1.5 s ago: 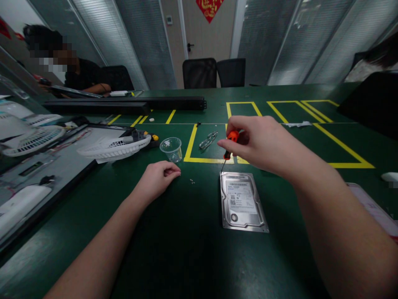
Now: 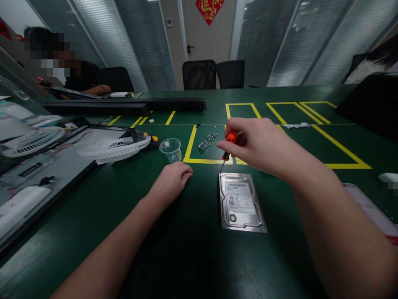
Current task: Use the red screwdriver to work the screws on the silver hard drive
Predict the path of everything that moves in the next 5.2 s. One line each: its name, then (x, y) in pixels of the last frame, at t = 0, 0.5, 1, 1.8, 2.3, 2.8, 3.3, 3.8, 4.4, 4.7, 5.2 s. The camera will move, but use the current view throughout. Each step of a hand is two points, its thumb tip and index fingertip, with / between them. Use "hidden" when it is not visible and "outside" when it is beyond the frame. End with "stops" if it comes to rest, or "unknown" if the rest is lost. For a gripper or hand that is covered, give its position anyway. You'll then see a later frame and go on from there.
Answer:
left hand: (190, 173)/(193, 175) (180, 164)/(184, 162) (222, 177)/(218, 169) (222, 171)/(223, 172) (223, 173)/(223, 172) (223, 172)/(224, 173) (224, 177)/(222, 177) (225, 178)/(222, 177) (224, 177)/(221, 177) (223, 177)/(221, 176) (224, 177)/(221, 174)
right hand: (220, 144)/(229, 142) (220, 144)/(230, 144) (211, 145)/(221, 144) (216, 141)/(211, 138) (212, 140)/(220, 142) (223, 137)/(211, 140) (218, 139)/(217, 140) (220, 137)/(216, 141) (210, 140)/(216, 144) (219, 139)/(214, 140) (213, 143)/(217, 146)

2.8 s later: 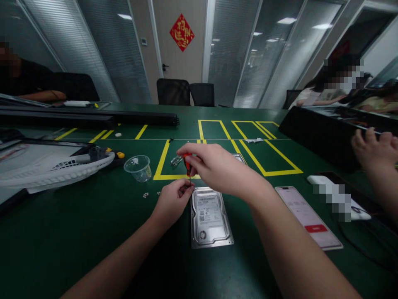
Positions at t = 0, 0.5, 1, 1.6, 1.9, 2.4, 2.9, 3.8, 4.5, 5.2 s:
right hand: (187, 157)/(177, 158) (184, 158)/(183, 159) (185, 156)/(182, 160) (176, 159)/(182, 163) (184, 158)/(181, 159) (179, 162)/(184, 164) (184, 157)/(185, 162) (186, 162)/(181, 162) (187, 160)/(185, 170) (176, 165)/(185, 164)

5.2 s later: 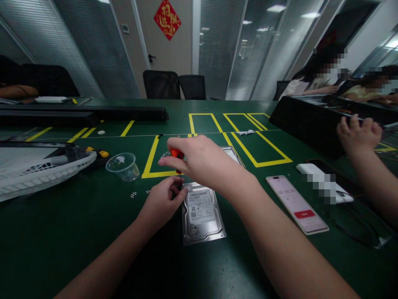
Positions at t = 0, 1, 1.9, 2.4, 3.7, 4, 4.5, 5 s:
red-handled screwdriver: (177, 159) (177, 160) (177, 162) (179, 160) (175, 162) (175, 161) (178, 162) (172, 150)
left hand: (187, 189)/(184, 187) (183, 184)/(182, 184) (181, 183)/(183, 184) (188, 190)/(182, 181) (185, 195)/(181, 180) (184, 194)/(181, 178) (184, 194)/(181, 181) (185, 194)/(180, 183)
right hand: (159, 161)/(171, 159) (156, 158)/(182, 165) (181, 156)/(165, 158) (179, 152)/(162, 147) (171, 152)/(169, 157) (170, 155)/(169, 156) (163, 158)/(168, 157) (173, 151)/(165, 150)

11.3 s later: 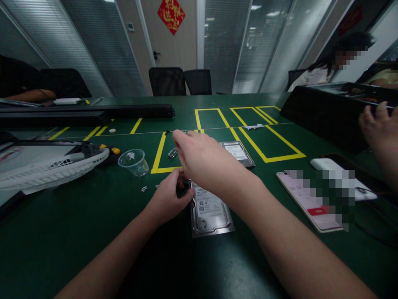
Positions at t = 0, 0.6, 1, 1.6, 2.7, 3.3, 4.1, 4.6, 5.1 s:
red-handled screwdriver: hidden (184, 155) (183, 174) (186, 156) (186, 163) (182, 158) stops
right hand: (180, 145)/(175, 147) (173, 153)/(177, 152) (167, 145)/(173, 153) (176, 149)/(177, 146) (174, 150)/(180, 152) (179, 148)/(174, 149) (171, 150)/(176, 157) (174, 153)/(179, 152) (166, 150)/(175, 160)

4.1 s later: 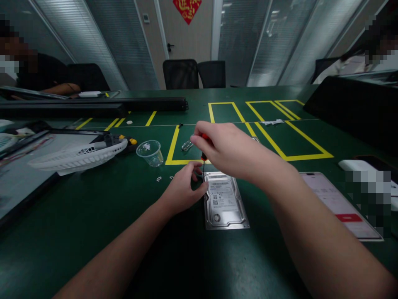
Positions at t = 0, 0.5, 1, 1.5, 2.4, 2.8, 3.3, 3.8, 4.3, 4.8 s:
right hand: (195, 139)/(198, 147) (197, 143)/(201, 142) (190, 139)/(198, 149) (198, 139)/(200, 142) (202, 138)/(197, 139) (200, 140)/(198, 142) (203, 138)/(197, 139) (200, 142)/(199, 144) (203, 138)/(194, 138) (202, 140)/(199, 144)

